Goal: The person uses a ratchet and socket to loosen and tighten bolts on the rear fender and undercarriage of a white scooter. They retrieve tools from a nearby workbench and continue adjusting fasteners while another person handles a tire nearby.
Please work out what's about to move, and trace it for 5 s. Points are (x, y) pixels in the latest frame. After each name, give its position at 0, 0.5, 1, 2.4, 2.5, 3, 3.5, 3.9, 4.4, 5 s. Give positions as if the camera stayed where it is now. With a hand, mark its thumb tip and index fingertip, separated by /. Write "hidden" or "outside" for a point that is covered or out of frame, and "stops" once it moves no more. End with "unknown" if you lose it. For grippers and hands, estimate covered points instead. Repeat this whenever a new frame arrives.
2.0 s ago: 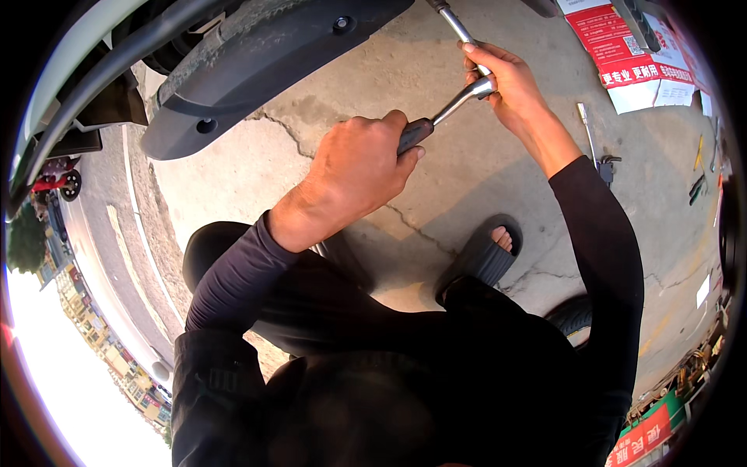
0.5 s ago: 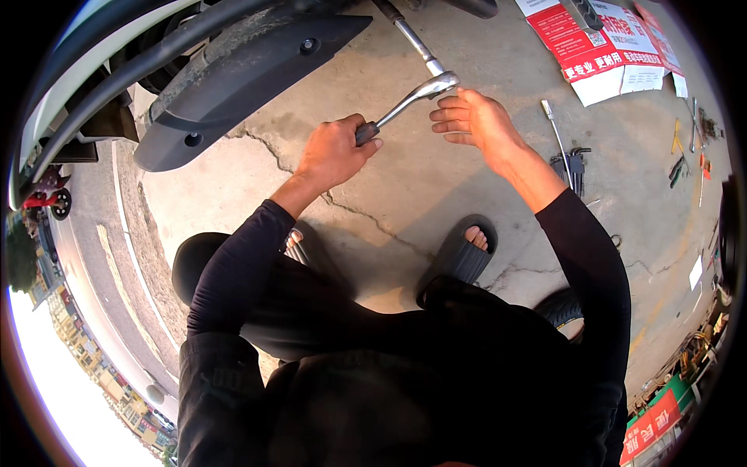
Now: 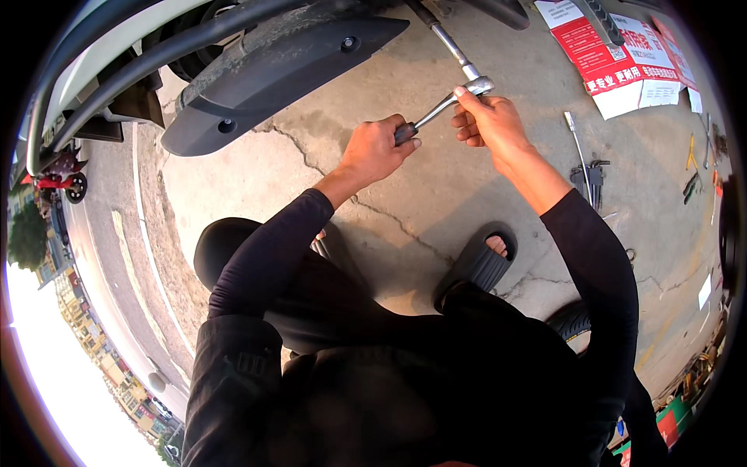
ratchet wrench with red and black grip: (423, 121) (420, 118) (458, 110) (428, 137) (430, 134) (441, 133) (438, 127) (436, 122) (432, 107) (426, 108)
extension bar with dark socket: (445, 39) (451, 40) (466, 66) hidden hidden hidden (452, 83) (452, 64) (421, 38) (438, 51)
left hand: (418, 141)/(403, 136) (413, 140)/(394, 135) (422, 150)/(414, 140) (408, 151)/(397, 156) (401, 152)/(394, 153) (439, 155)/(431, 147) (469, 118)/(462, 113) (427, 141)/(416, 139) (442, 104)/(430, 107) (453, 107)/(442, 103)
right hand: (456, 87)/(459, 111) (495, 64)/(482, 96) (455, 80)/(468, 99) (444, 91)/(447, 103) (443, 92)/(447, 102) (460, 105)/(469, 110) (451, 101)/(464, 94) (452, 78)/(463, 86) (420, 55)/(425, 65) (441, 57)/(438, 70)

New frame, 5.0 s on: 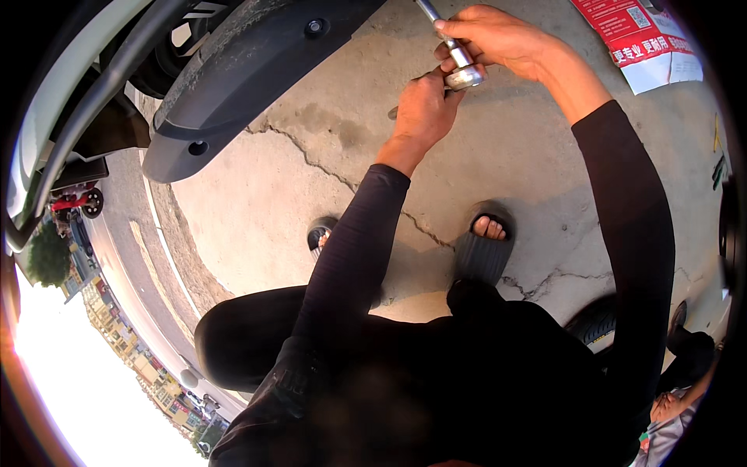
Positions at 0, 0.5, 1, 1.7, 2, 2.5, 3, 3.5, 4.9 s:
ratchet wrench with red and black grip: (434, 92) (424, 102) (422, 110) (429, 102) (426, 109) (422, 108) (414, 113) (409, 111) (469, 94)
extension bar with dark socket: (440, 25) (441, 13) (443, 6) (440, 3) (440, 3) (442, 7) (441, 10) (437, 17) (445, 11)
left hand: (466, 89)/(452, 85) (468, 91)/(453, 87) (466, 92)/(454, 86) (474, 86)/(465, 81) (492, 95)/(464, 80) (486, 91)/(460, 70) (480, 95)/(452, 83) (475, 94)/(443, 88) outside/(465, 17)
right hand: (443, 31)/(442, 47) (440, 8)/(443, 28) (452, 21)/(467, 36) (450, 6)/(447, 28) (444, 24)/(463, 37) (436, 19)/(453, 34) (436, 20)/(449, 35) (425, 19)/(442, 35) (512, 62)/(488, 45)

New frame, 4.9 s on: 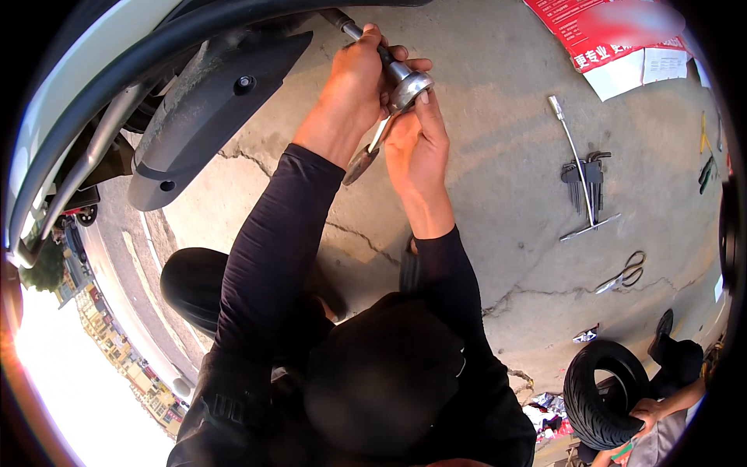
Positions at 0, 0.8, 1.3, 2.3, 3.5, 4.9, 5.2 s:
ratchet wrench with red and black grip: (381, 131) (412, 175) (522, 233) stops
extension bar with dark socket: (368, 44) (380, 127) (390, 134) (390, 65) (346, 38) (351, 36) (362, 46)
left hand: (370, 29)/(388, 47) (379, 110)/(383, 120) (394, 113)/(409, 127) (374, 33)/(398, 42) (348, 19)/(375, 22) (342, 20)/(368, 18) (361, 27)/(381, 27)
right hand: (432, 89)/(409, 74) (417, 156)/(417, 161) (504, 202)/(519, 188) (412, 71)/(398, 93) (364, 67)/(377, 76) (370, 62)/(378, 87) (378, 76)/(386, 73)

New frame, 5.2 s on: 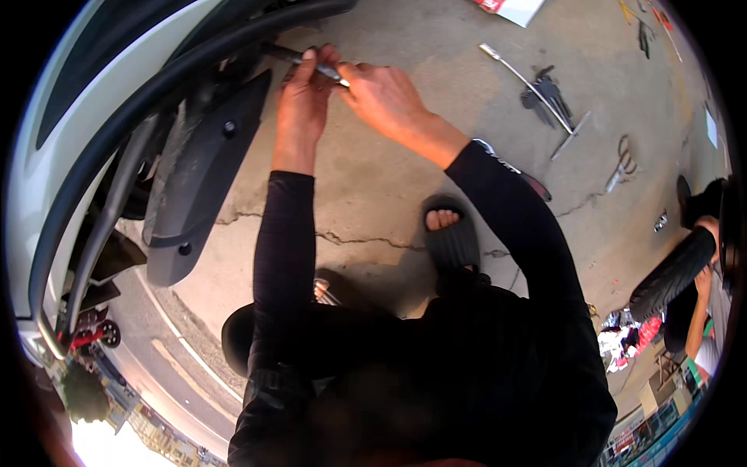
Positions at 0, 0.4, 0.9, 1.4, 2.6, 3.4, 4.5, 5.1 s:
extension bar with dark socket: (315, 68) (297, 65) (300, 66) (295, 64) (325, 60) (306, 70) (321, 66) (333, 70)
left hand: (308, 53)/(323, 48) (283, 56)/(303, 49) (285, 54)/(304, 46) (280, 56)/(304, 46) (310, 52)/(326, 47) (307, 54)/(319, 50) (307, 47)/(328, 38) (308, 45)/(328, 37)
right hand: (339, 85)/(344, 81) (335, 85)/(331, 76) (322, 66)/(331, 93) (319, 80)/(336, 101) (335, 85)/(345, 84) (345, 84)/(346, 89) (342, 85)/(348, 57) (354, 82)/(348, 85)

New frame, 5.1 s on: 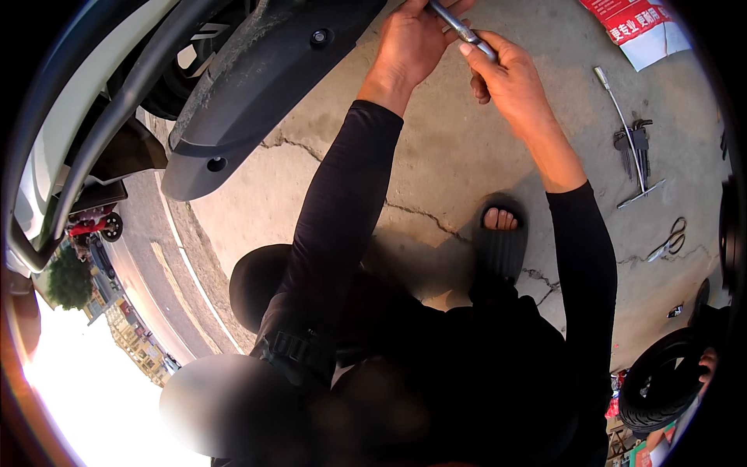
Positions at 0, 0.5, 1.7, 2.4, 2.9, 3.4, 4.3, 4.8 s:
extension bar with dark socket: (454, 22) (448, 16) (512, 105) (541, 172) (529, 178) (527, 158) (461, 79) (465, 114)
small silver bolt: hidden hidden (452, 38) (605, 176) (646, 142) stops
left hand: outside outside (447, 38)/(461, 38) (594, 191)/(604, 178) (499, 171)/(518, 159) (499, 151)/(513, 147) (427, 13)/(436, 9) (503, 74)/(497, 72)
right hand: (476, 44)/(463, 45) (470, 38)/(461, 36) (523, 148)/(532, 140) (608, 175)/(599, 172) (651, 143)/(652, 134) (622, 163)/(629, 149) (515, 103)/(508, 113) (461, 153)/(457, 150)

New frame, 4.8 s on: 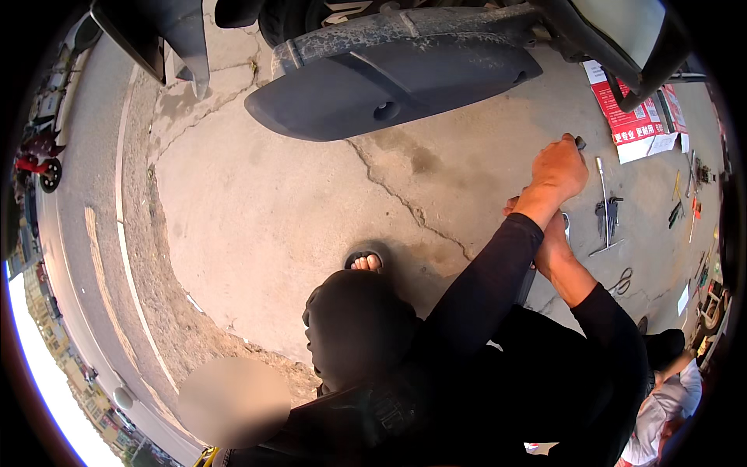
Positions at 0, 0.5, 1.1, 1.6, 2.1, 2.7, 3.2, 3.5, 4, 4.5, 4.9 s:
extension bar with dark socket: (558, 170) (514, 168) (527, 183) (534, 162) (544, 161) (521, 161) (542, 223) (546, 227) (555, 230) (556, 245) (556, 245)
left hand: (576, 153)/(564, 147) (541, 150)/(534, 156) (548, 142)/(538, 157) (522, 94)/(525, 106) (538, 111)/(547, 126) (529, 111)/(534, 126) (553, 185)/(548, 195) (553, 190)/(547, 200) (560, 198)/(553, 207) (560, 214)/(552, 224) (559, 215)/(551, 225)
right hand: (532, 195)/(523, 192) (476, 185)/(476, 187) (463, 198)/(461, 207) (520, 187)/(510, 193) (522, 178)/(509, 188) (581, 243)/(593, 243) (651, 325)/(655, 341) (644, 353)/(649, 361) (639, 391)/(643, 395) (636, 375)/(633, 407) (642, 372)/(629, 406)

